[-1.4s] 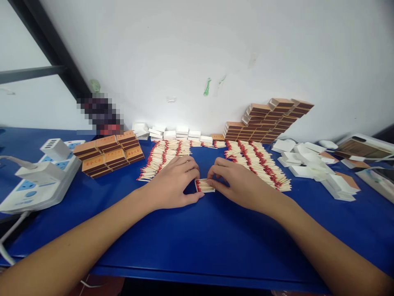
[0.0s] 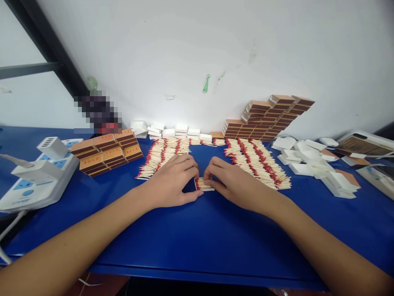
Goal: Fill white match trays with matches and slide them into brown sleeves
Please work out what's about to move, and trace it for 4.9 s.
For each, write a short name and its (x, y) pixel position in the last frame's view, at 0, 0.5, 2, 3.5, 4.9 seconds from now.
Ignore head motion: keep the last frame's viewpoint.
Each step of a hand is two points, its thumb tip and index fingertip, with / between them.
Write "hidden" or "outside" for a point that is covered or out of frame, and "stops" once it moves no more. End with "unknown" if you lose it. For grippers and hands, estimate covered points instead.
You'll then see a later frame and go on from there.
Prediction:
white tray full of matches: (204, 184) (203, 182) (202, 180) (203, 181) (230, 167)
brown matchbox sleeve: (259, 106) (259, 106) (258, 100) (208, 161) (210, 163)
left hand: (203, 191)/(199, 180) (201, 191)/(197, 180) (199, 188)/(196, 179) (200, 167)/(198, 160) (203, 171)/(205, 156)
right hand: (208, 179)/(209, 184) (210, 172)/(207, 175) (258, 106)/(252, 104) (210, 191)/(209, 180) (240, 173)/(229, 161)

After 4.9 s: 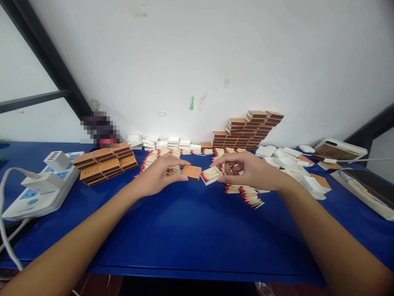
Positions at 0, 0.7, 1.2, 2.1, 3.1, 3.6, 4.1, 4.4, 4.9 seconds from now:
white tray full of matches: (211, 174) (210, 170) (208, 167) (206, 168) hidden hidden hidden hidden hidden
brown matchbox sleeve: (191, 172) (191, 171) (191, 169) (190, 168) (194, 164) (171, 154) (111, 163) (112, 163) hidden
left hand: (188, 178)/(191, 165) (190, 176)/(193, 168) (189, 176)/(189, 168) (187, 172)/(188, 165) (193, 172)/(191, 162) (172, 161)/(167, 152) (121, 162)/(118, 156) (123, 163)/(122, 155) (145, 155)/(145, 151)
right hand: (218, 180)/(211, 169) (215, 174)/(212, 167) (210, 172)/(213, 166) (205, 174)/(199, 165) (193, 179)/(203, 151) (196, 176)/(201, 145) (198, 173)/(196, 153) (197, 174)/(194, 161) (199, 174)/(194, 161)

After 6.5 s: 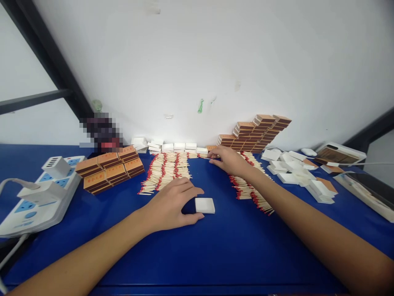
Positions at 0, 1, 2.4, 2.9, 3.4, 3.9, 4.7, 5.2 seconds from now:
white match tray: (205, 206) (204, 203) (200, 194) stops
red-tipped match: hidden (210, 173) (206, 181) (205, 181) (198, 193) (201, 197) hidden hidden
red-tipped match: hidden (210, 171) (206, 176) (206, 176) (206, 176) (207, 176) (200, 196) hidden
left hand: (202, 215)/(205, 194) (200, 212)/(197, 201) (198, 201)/(192, 193) stops
right hand: (211, 161)/(209, 160) (215, 175)/(220, 177) (208, 179)/(213, 182) (209, 180)/(213, 184) (203, 189)/(206, 191) (210, 177)/(213, 178) (203, 190)/(206, 194) (213, 164)/(216, 167)

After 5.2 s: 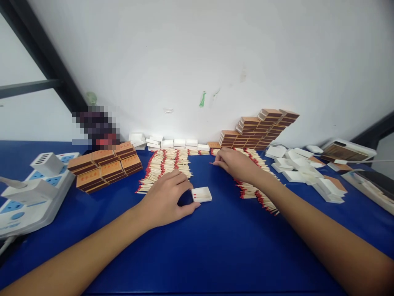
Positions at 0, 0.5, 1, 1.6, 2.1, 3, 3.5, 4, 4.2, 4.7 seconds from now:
pinch of red-tipped matches: hidden (216, 155) (216, 156) (196, 188) (198, 193) hidden hidden hidden hidden hidden
pinch of red-tipped matches: hidden hidden hidden hidden hidden hidden (215, 155) (212, 162) (211, 166) (210, 166)
right hand: (215, 162)/(218, 165) (220, 154)/(220, 157) (219, 154)/(219, 158) (203, 186)/(205, 191) (201, 190)/(204, 195) (218, 153)/(218, 155) (219, 154)/(219, 157) (213, 159)/(215, 162) (211, 164)/(214, 167) (214, 165)/(216, 169)

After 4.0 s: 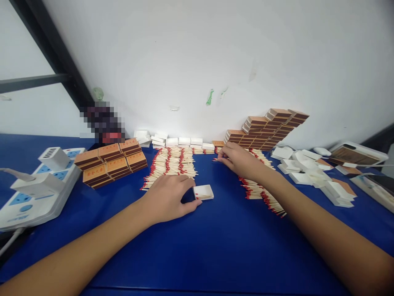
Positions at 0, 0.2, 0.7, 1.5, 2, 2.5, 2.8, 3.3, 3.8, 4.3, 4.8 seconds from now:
white match tray: (203, 192) (203, 192) (203, 192) (201, 190) (202, 191) (202, 190) (202, 190) (202, 190) (201, 189) stops
pinch of red-tipped matches: (217, 160) (216, 164) (216, 165) (200, 188) hidden hidden hidden hidden hidden hidden hidden
pinch of red-tipped matches: hidden hidden hidden hidden hidden hidden hidden (208, 152) (209, 154) (198, 182) (201, 188)
left hand: (198, 200)/(194, 190) (199, 200)/(194, 189) (199, 200)/(193, 189) (197, 197)/(191, 190) (198, 197)/(192, 188) (197, 197)/(191, 190) (197, 198)/(191, 190) (197, 198)/(191, 188) (197, 196)/(192, 186) stops
right hand: (218, 158)/(220, 161) (217, 162)/(219, 166) (220, 164)/(221, 168) (207, 186)/(208, 193) (212, 153)/(210, 154) (211, 153)/(210, 156) (211, 153)/(211, 156) (211, 153)/(210, 154) (213, 154)/(213, 157) (202, 180)/(205, 185) (218, 163)/(221, 166)

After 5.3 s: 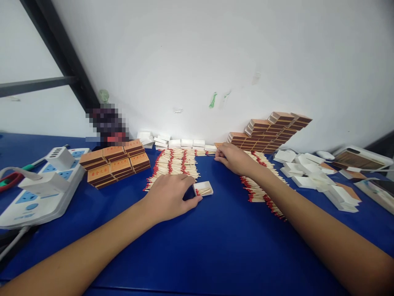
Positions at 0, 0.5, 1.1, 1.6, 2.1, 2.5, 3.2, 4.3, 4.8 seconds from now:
pinch of red-tipped matches: hidden (211, 155) (203, 177) hidden hidden hidden hidden hidden hidden
pinch of red-tipped matches: hidden hidden hidden (222, 152) (222, 154) (222, 154) (201, 189) hidden hidden
pinch of red-tipped matches: hidden hidden hidden hidden hidden hidden hidden (200, 154) (204, 161)
right hand: (218, 157)/(219, 159) (215, 155)/(215, 157) (208, 173)/(209, 178) (225, 154)/(224, 157) (225, 154)/(224, 156) (225, 155)/(226, 158) (205, 187)/(206, 192) (204, 158)/(200, 156) (206, 160)/(209, 162)

